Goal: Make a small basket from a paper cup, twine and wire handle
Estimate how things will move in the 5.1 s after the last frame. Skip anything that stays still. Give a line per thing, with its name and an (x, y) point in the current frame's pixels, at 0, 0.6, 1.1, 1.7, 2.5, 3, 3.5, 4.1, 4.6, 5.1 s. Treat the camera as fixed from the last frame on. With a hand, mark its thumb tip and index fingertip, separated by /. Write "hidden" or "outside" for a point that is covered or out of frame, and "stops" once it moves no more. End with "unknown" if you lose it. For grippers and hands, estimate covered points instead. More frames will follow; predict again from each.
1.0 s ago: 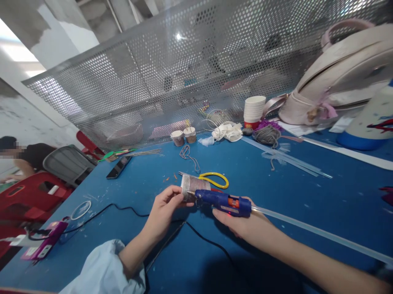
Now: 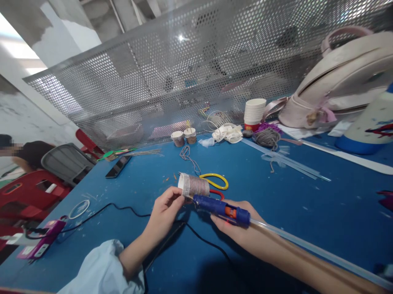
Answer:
twine-wrapped paper cup: (193, 186) (193, 187) (194, 188) (192, 192) (187, 194) (185, 193) (184, 193) (184, 194) (188, 195) (191, 196)
left hand: (185, 195)/(188, 198) (185, 196)/(188, 200) (185, 194)/(190, 196) (186, 191)/(187, 196) (184, 202)/(183, 207) (185, 203)/(185, 206) (183, 203)/(184, 202) (189, 204)/(184, 204) (183, 198)/(188, 196) (186, 201)/(191, 198)
right hand: (212, 215)/(223, 224) (213, 216)/(218, 224) (213, 215)/(218, 224) (214, 209)/(219, 219) (215, 210)/(223, 220) (215, 211)/(215, 215) (215, 210)/(220, 217) (215, 209)/(218, 215) (211, 214)/(218, 221) (211, 214)/(219, 223)

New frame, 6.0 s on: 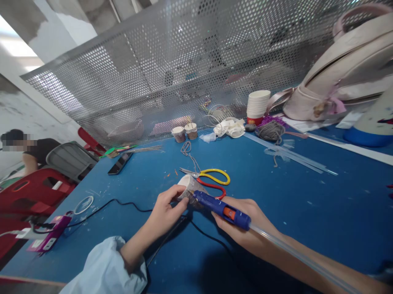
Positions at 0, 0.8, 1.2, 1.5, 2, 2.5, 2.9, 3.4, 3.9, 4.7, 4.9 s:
blue hot glue gun: (222, 210) (220, 216) (222, 212) (220, 215) (222, 211) (222, 212) (225, 211) (227, 206) (229, 204) (231, 200) (228, 203)
left hand: (187, 196)/(192, 195) (189, 197)/(193, 195) (189, 198)/(192, 195) (187, 199)/(193, 195) (187, 199)/(193, 196) (184, 189)/(189, 195) (182, 189)/(184, 197) (191, 199)/(187, 201) (191, 201)/(187, 206) (189, 200)/(186, 193) (184, 194)/(185, 191)
right hand: (217, 213)/(218, 219) (216, 222)/(218, 225) (217, 219)/(216, 220) (217, 222)/(221, 226) (218, 217)/(217, 219) (218, 218)/(218, 221) (219, 217)/(222, 223) (218, 209)/(224, 218) (219, 207)/(228, 218) (219, 204)/(225, 214) (218, 206)/(224, 216)

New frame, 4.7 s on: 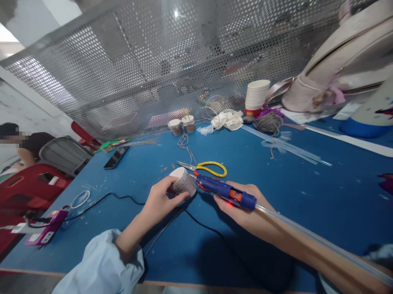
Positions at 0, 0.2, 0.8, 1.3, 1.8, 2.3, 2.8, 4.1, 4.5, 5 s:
twine-wrapped paper cup: (183, 182) (185, 182) (186, 182) (184, 179) (180, 180) (176, 180) (173, 185) (175, 183) (172, 188) (175, 183)
blue hot glue gun: (227, 192) (223, 194) (220, 198) (221, 198) (221, 199) (221, 197) (222, 193) (220, 186) (214, 189) (213, 187)
left hand: (186, 192)/(183, 186) (181, 187)/(182, 183) (176, 178)/(178, 190) (177, 180)/(177, 190) (186, 189)/(175, 192) (181, 186)/(176, 189) (162, 176)/(166, 175) (185, 196)/(178, 190) (171, 192)/(174, 188) (179, 191)/(181, 194)
right hand: (216, 195)/(221, 205) (214, 197)/(220, 207) (213, 201)/(219, 210) (214, 200)/(222, 211) (213, 200)/(221, 211) (214, 199)/(223, 211) (216, 197)/(222, 204) (213, 185)/(222, 197) (211, 191)/(220, 202) (209, 192)/(217, 204)

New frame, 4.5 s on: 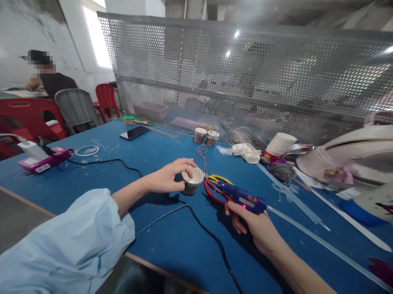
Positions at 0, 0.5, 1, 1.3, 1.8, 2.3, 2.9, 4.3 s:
blue hot glue gun: (239, 197) (239, 197) (246, 198) (245, 195) (246, 197) (246, 201) (256, 193) (258, 184)
left hand: (185, 184)/(190, 182) (192, 188)/(192, 191) (195, 193)/(192, 187) (202, 182)/(196, 186) (194, 187)/(189, 185) (192, 181)/(189, 187) (190, 192)/(191, 161) (203, 191)/(208, 178)
right hand: (226, 199)/(228, 214) (224, 200)/(225, 215) (228, 199)/(228, 215) (227, 196)/(225, 211) (227, 197)/(225, 211) (227, 202)/(226, 214) (238, 193)/(234, 204) (206, 184)/(204, 177)

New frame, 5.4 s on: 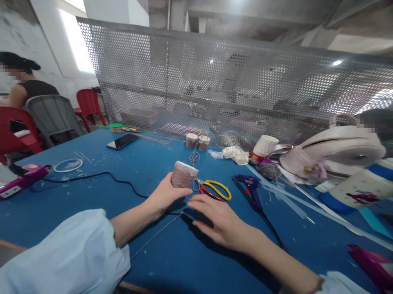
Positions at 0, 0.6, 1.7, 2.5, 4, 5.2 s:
twine-wrapped paper cup: (184, 177) (196, 185) (194, 194) stops
left hand: (195, 191)/(186, 177) (195, 190)/(196, 173) (187, 183)/(189, 176) (177, 171)/(173, 169) (198, 207)/(197, 185) (197, 204)/(194, 186)
right hand: (196, 219)/(188, 210) (201, 197)/(199, 198) (207, 203)/(199, 190) (210, 188)/(209, 183) (200, 204)/(197, 187) (203, 201)/(200, 194)

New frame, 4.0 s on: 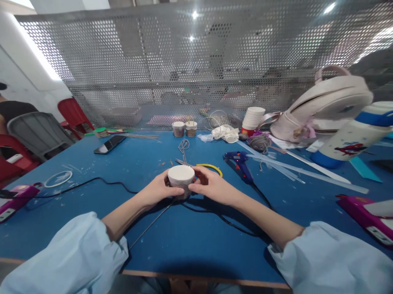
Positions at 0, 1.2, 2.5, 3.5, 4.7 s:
twine-wrapped paper cup: (181, 180) (182, 181) (201, 149) (223, 138) (209, 161)
loose piece of gray twine: (184, 148) (184, 148) (184, 148) (189, 153) (141, 144)
left hand: (187, 191)/(186, 171) (186, 189)/(184, 173) (161, 166)/(166, 166) (184, 145)/(186, 150) (141, 129)/(134, 126)
right hand: (188, 188)/(186, 173) (191, 185)/(187, 179) (210, 156)/(211, 154) (234, 148)/(234, 149) (222, 162)/(221, 167)

